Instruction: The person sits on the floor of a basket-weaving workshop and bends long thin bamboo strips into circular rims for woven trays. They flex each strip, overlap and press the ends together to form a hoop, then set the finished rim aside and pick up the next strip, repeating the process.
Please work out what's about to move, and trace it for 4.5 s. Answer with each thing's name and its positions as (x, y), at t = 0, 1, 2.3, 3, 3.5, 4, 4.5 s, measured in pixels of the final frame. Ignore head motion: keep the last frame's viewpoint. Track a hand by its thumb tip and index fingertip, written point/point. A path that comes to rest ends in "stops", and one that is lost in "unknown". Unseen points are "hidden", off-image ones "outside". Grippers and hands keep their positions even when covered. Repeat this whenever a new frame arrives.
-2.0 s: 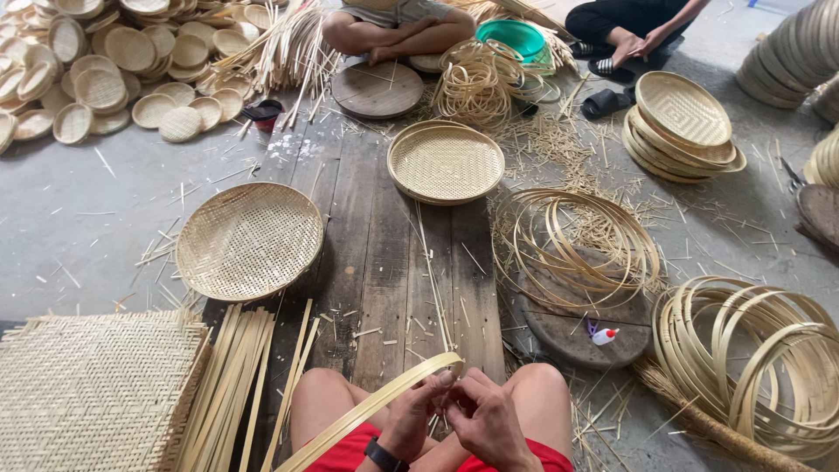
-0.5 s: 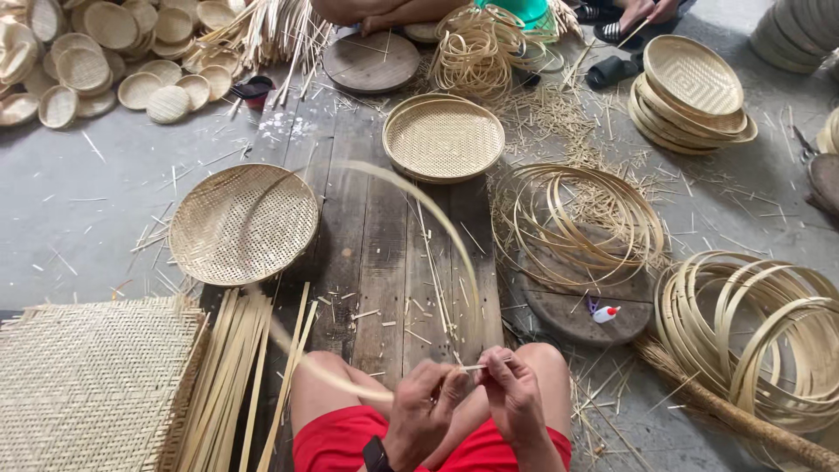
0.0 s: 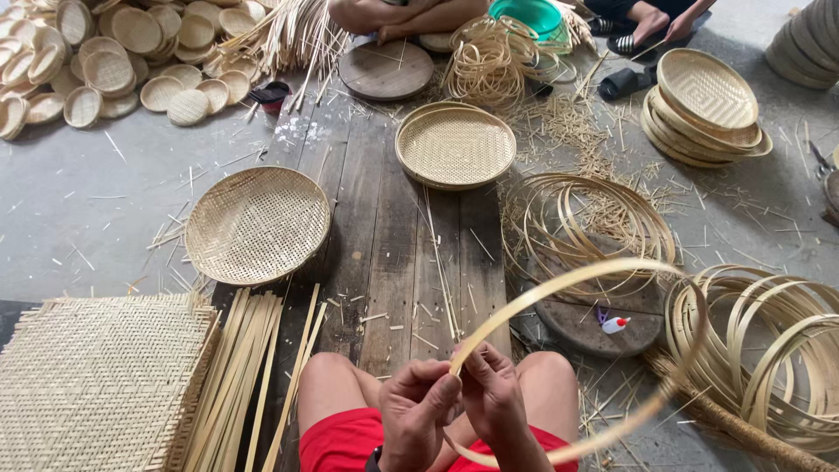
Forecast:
bamboo hoop rim: (577, 364) (501, 301) (449, 361) (455, 306) (498, 391) (496, 405) (502, 373)
left hand: (446, 383)/(446, 374) (411, 379)/(411, 357) (316, 331)/(339, 344) (365, 332)/(380, 320) (409, 377)/(431, 397) (360, 343)/(371, 385) (367, 342)/(380, 380)
right hand: (475, 355)/(465, 356) (474, 404)/(477, 415) (589, 361)/(556, 351) (566, 339)/(541, 352) (449, 362)/(493, 324) (433, 326)/(487, 319) (525, 282)/(548, 273)

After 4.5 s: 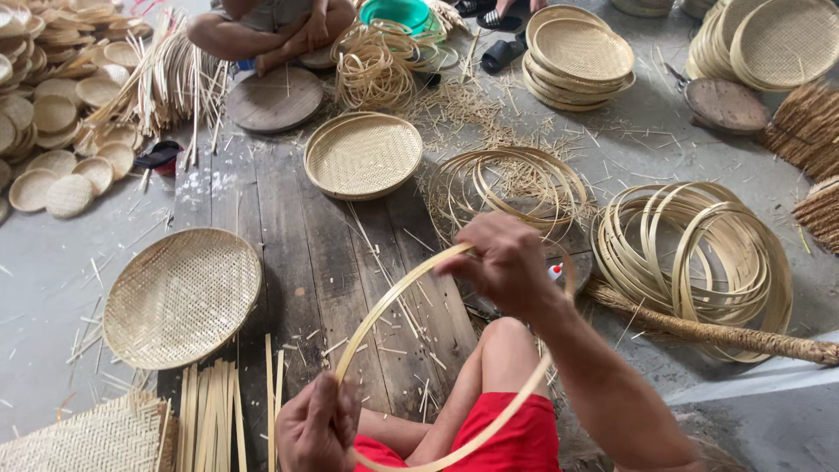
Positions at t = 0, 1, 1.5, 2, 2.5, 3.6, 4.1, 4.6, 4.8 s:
bamboo hoop rim: (455, 357) (419, 304) (394, 290) (405, 299) hidden hidden hidden hidden hidden
left hand: (324, 374)/(349, 406) (278, 372)/(303, 395) (262, 374)/(288, 392) (301, 385)/(318, 376) (271, 469)/(257, 470) unknown
right hand: (443, 268)/(468, 251) (561, 266)/(529, 274) (538, 302)/(523, 328) (511, 312)/(499, 316) (494, 297)/(486, 301) (474, 332)/(473, 327) (465, 334)/(465, 331) (477, 338)/(477, 333) (468, 346)/(465, 341)

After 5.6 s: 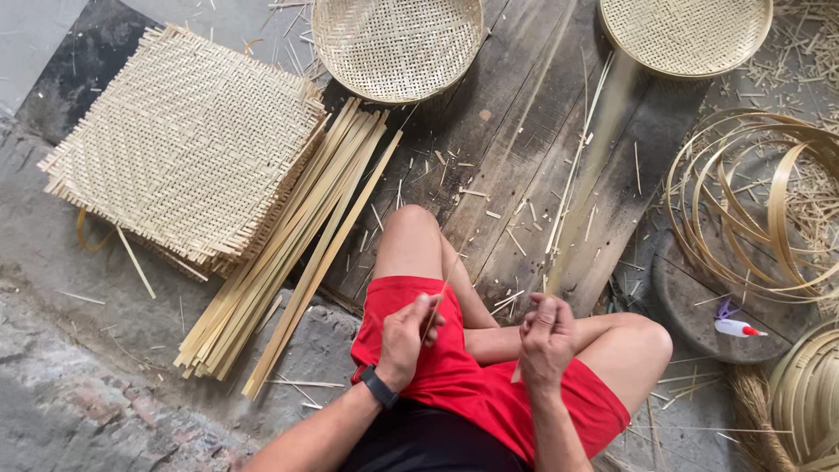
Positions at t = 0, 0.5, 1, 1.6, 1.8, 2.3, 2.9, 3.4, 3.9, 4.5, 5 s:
long flat bamboo strip: (586, 197) (671, 192) (759, 253) (709, 277) (719, 283) (716, 280) (682, 271) (709, 274) (686, 297) (654, 267) (649, 260)
long flat bamboo strip: (472, 236) (541, 138) (495, 319) (488, 314) (480, 322) (485, 350) (480, 344) (467, 374) hidden hidden hidden
left hand: (423, 298)/(442, 298) (426, 264)/(433, 264) (341, 336)/(339, 339) (518, 307)/(527, 300) (522, 315)/(523, 320) (534, 330)/(538, 338) (531, 324)/(534, 334) (525, 346)/(521, 360) (445, 166)/(440, 155) (283, 247)/(281, 249) (319, 266)/(304, 272)
right hand: (548, 295)/(532, 294) (574, 290)/(560, 298) (665, 295)/(641, 293) (629, 306)/(613, 297) (634, 301)/(619, 296) (637, 296)/(621, 291) (538, 322)/(535, 321) (576, 325)/(564, 326) (604, 332)/(592, 335) (582, 323)/(572, 328) (569, 326)/(560, 330)

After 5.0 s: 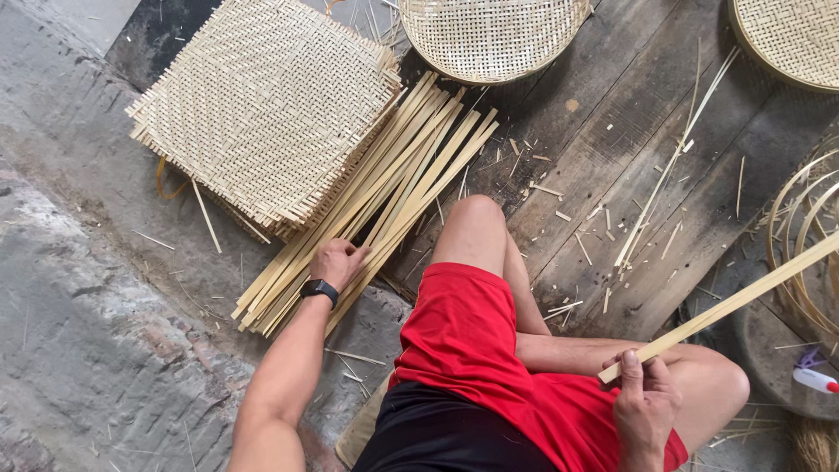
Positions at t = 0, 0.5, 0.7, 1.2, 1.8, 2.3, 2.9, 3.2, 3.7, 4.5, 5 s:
long flat bamboo strip: (741, 299) (730, 297) (730, 299) (728, 290) (727, 285) (708, 281) (703, 282) (703, 287) (700, 279) (740, 208) (701, 177)
long flat bamboo strip: hidden hidden hidden hidden hidden hidden (364, 201) (365, 196) (365, 199) (463, 165) (392, 139)
left hand: (374, 245)/(358, 249) (357, 253)/(346, 255) (333, 238)/(323, 233) (341, 264)/(329, 249) (349, 253)/(331, 250) (325, 262)/(310, 237) (333, 259)/(322, 249) (327, 256)/(320, 255) (326, 258)/(317, 254) (412, 289)/(417, 284) (368, 263)/(374, 262)
right hand: (631, 352)/(619, 353) (623, 351)/(611, 354) (627, 350)/(615, 352) (618, 347)/(607, 353) (615, 344)/(603, 349) (605, 340)/(594, 347) (602, 340)/(591, 345) (604, 344)/(594, 346) (602, 342)/(591, 344) (642, 346)/(626, 336) (622, 336)/(597, 343)

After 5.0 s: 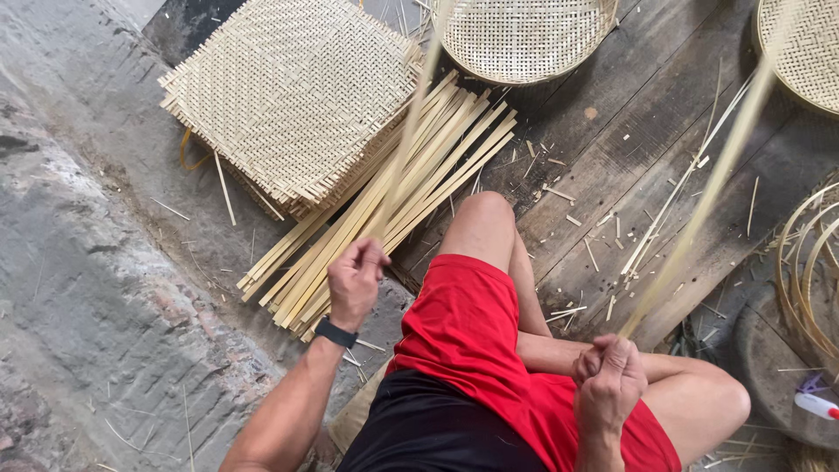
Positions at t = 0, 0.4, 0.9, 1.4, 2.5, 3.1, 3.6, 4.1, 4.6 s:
long flat bamboo strip: (714, 184) (771, 264) outside (834, 346) (736, 360) (710, 337) (700, 336) (694, 340) (689, 339)
long flat bamboo strip: (413, 125) (619, 196) (546, 316) (457, 316) hidden hidden hidden hidden hidden
left hand: (378, 244)/(383, 245) (449, 285)/(462, 281) (364, 296)/(357, 288) (597, 329)/(599, 330) (420, 194)/(408, 197) (355, 197)/(351, 192) (395, 241)/(387, 242) (390, 234)/(386, 229) (356, 207)/(356, 205)
right hand: (624, 337)/(598, 342) (617, 311)/(623, 294) (665, 337)/(669, 328) (654, 346)/(652, 333) (636, 366)/(637, 358) (627, 354)/(628, 345) (624, 355)/(625, 347) (621, 358)/(622, 349) (615, 360)/(617, 350)

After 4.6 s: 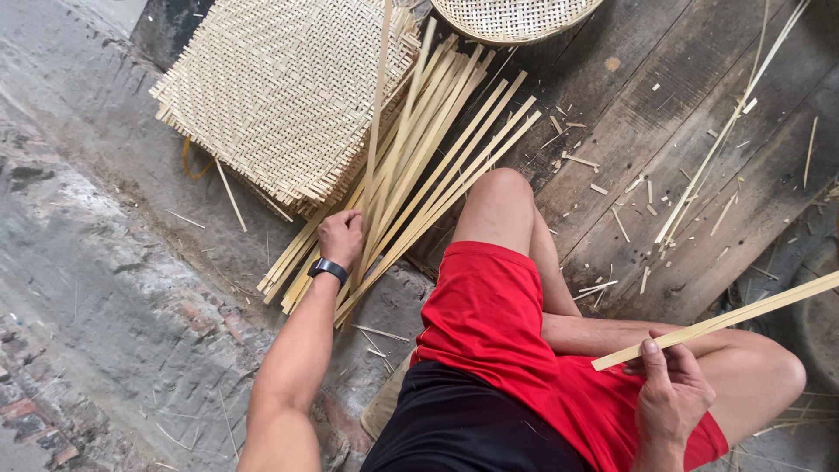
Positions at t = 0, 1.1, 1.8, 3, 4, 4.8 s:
long flat bamboo strip: (734, 317) (821, 204) (724, 193) (707, 184) outside (466, 103)
long flat bamboo strip: (376, 118) (536, 125) (608, 171) (692, 195) (625, 217) (470, 89)
left hand: (363, 203)/(363, 200) (476, 286)/(485, 277) (552, 279)/(563, 260) (552, 306)/(551, 301) (474, 261)/(472, 260) (399, 241)/(401, 241)
right hand: (651, 342)/(652, 331) (675, 344)/(658, 334) (578, 309)/(596, 295) (583, 285)/(584, 284) (750, 357)/(740, 355) outside/(830, 457)

